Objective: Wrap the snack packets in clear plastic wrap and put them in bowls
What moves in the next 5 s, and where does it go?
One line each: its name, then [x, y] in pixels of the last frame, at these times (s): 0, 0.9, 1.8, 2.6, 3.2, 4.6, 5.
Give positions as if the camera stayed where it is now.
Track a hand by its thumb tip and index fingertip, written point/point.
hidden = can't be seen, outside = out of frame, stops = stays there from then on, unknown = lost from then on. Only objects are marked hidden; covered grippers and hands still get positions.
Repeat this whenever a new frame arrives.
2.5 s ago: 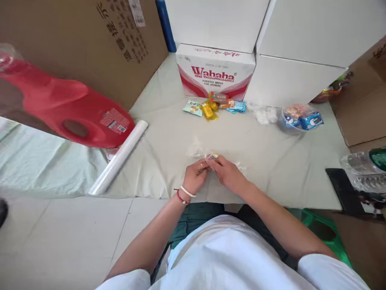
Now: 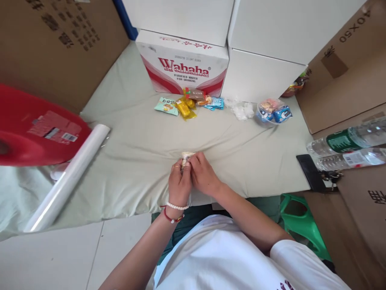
yellow snack packet in plastic wrap: [187, 159] [212, 160] [269, 109] [277, 108] stops
clear plastic wrap sheet: [236, 108] [236, 108] [236, 108] [223, 132] [211, 155] [209, 161] [203, 161]
right hand: [188, 166]/[184, 167] [216, 161]/[214, 155] [271, 103]/[267, 103] unknown

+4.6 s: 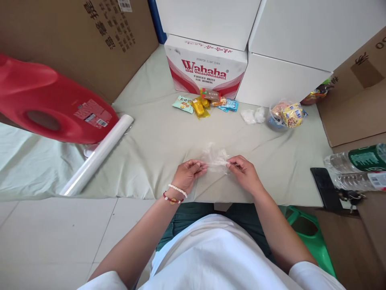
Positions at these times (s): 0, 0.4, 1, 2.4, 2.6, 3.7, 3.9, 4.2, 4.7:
brown snack packet with red ends: [210, 95] [210, 95] [210, 95] [210, 95] [210, 95] [205, 167] [208, 167] stops
mint green snack packet: [183, 104] [183, 104] [183, 104] [183, 104] [183, 104] [183, 104] [183, 104] [178, 102] [201, 130]
left hand: [205, 162]/[201, 163] [185, 145]/[183, 147] [193, 164]/[181, 158] [192, 162]/[192, 148] stops
right hand: [227, 164]/[226, 166] [237, 157]/[239, 161] [234, 153]/[236, 157] [253, 149]/[251, 152] [236, 123]/[234, 126] [208, 174]/[206, 163] [208, 142]/[208, 143] [183, 109]/[184, 106] [206, 122]/[202, 126]

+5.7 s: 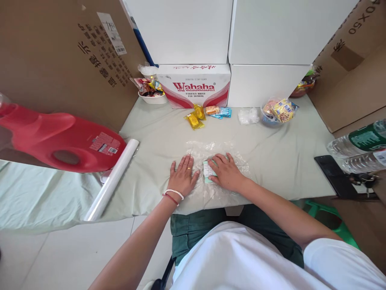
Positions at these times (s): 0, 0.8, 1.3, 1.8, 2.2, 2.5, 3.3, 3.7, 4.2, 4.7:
clear plastic wrap sheet: [214, 168] [214, 168] [211, 160] [203, 158] [203, 160] [204, 161] [213, 159] [217, 162] [216, 160] [222, 169]
brown snack packet with red ends: [213, 173] [213, 173] [213, 173] [214, 169] [215, 166] [216, 163] hidden hidden hidden hidden
mint green snack packet: [211, 171] [211, 165] [211, 165] [200, 162] [201, 164] [204, 170] [215, 162] stops
left hand: [197, 171]/[194, 157] [195, 190]/[197, 188] [190, 167]/[190, 171] [188, 167]/[189, 171] [182, 164]/[185, 167] [190, 182]/[192, 174] [209, 166]/[213, 167] [212, 159]/[214, 162] [215, 158]/[217, 160] [214, 172]/[221, 168]
right hand: [210, 177]/[207, 162] [239, 179]/[235, 180] [237, 153]/[239, 158] [213, 171]/[214, 157] [218, 160]/[216, 164] [220, 154]/[220, 162] [224, 157]/[218, 156] [224, 159]/[220, 157] [221, 169]/[222, 169] [223, 165]/[224, 166]

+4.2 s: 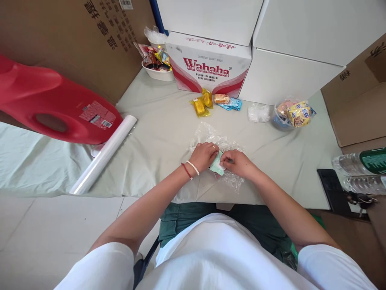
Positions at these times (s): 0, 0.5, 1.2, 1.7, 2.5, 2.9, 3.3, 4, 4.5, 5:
clear plastic wrap sheet: [217, 155] [222, 165] [222, 164] [214, 159] [205, 159] [209, 158] [213, 160] [215, 163] [205, 157] [208, 157]
mint green snack packet: [217, 163] [219, 162] [217, 160] [212, 160] [207, 160] [210, 159] [215, 159] [212, 160] [204, 157] [208, 157]
left hand: [216, 152]/[218, 154] [212, 166]/[221, 163] [212, 165]/[217, 161] [197, 159]/[199, 151] [191, 146]/[189, 147] [201, 150]/[196, 144] [208, 162]/[205, 162] [210, 177]/[221, 164] [209, 180]/[216, 174] [208, 163]/[205, 155]
right hand: [221, 165]/[221, 165] [224, 160]/[224, 162] [223, 149]/[221, 152] [214, 174]/[204, 162] [213, 174]/[201, 167] [213, 174]/[202, 168] [212, 173]/[201, 170] [230, 174]/[232, 173] [213, 156]/[211, 159] [215, 154]/[212, 152]

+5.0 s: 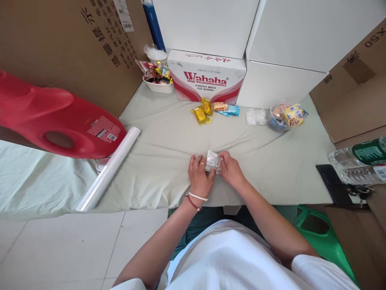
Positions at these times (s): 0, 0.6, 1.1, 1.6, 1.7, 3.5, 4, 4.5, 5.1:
clear plastic wrap sheet: [212, 162] [244, 176] [313, 89] [290, 108] [289, 107] hidden hidden hidden hidden
brown snack packet with red ends: hidden [242, 178] [312, 91] [290, 109] [289, 108] hidden hidden hidden hidden
mint green snack packet: [212, 162] [246, 173] [314, 87] [290, 106] [289, 105] hidden hidden hidden hidden
white squarish bowl: [159, 85] [159, 85] [159, 85] [159, 85] [159, 85] [159, 85] [159, 85] [155, 89] [203, 137]
bunch of assorted snack packets: [156, 72] [156, 72] [156, 72] [156, 72] [156, 72] [156, 72] [156, 72] [157, 79] [202, 124]
left hand: [213, 167]/[209, 160] [225, 194]/[239, 187] [190, 189]/[197, 182] stops
right hand: [219, 158]/[216, 157] [256, 172]/[251, 168] [324, 82]/[314, 88] [301, 96]/[310, 99] [304, 89]/[306, 92] [297, 117]/[294, 112] [274, 177]/[274, 163] [274, 176]/[274, 164] [275, 173]/[273, 165]

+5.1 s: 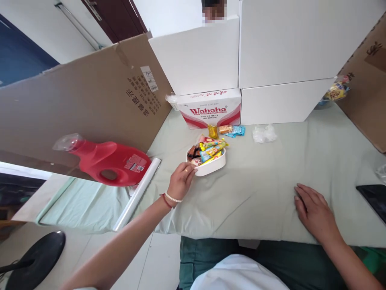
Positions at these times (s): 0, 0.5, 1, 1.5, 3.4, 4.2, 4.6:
white squarish bowl: [208, 162] [217, 135] [253, 217] [329, 150] [294, 129] stops
bunch of assorted snack packets: [207, 150] [229, 146] stops
white paper cup with plastic wrap: [173, 102] [173, 102] [173, 102] [173, 102] [168, 112] [236, 190] [237, 189]
left hand: [195, 168]/[195, 168] [206, 137]/[209, 137] [230, 197]/[236, 198] [211, 204]/[210, 207] [167, 120]/[167, 120] [227, 204]/[234, 197] [225, 200]/[227, 183]
right hand: [296, 198]/[292, 186] [299, 199]/[293, 189] [290, 243]/[267, 211] [327, 169]/[317, 162] unknown

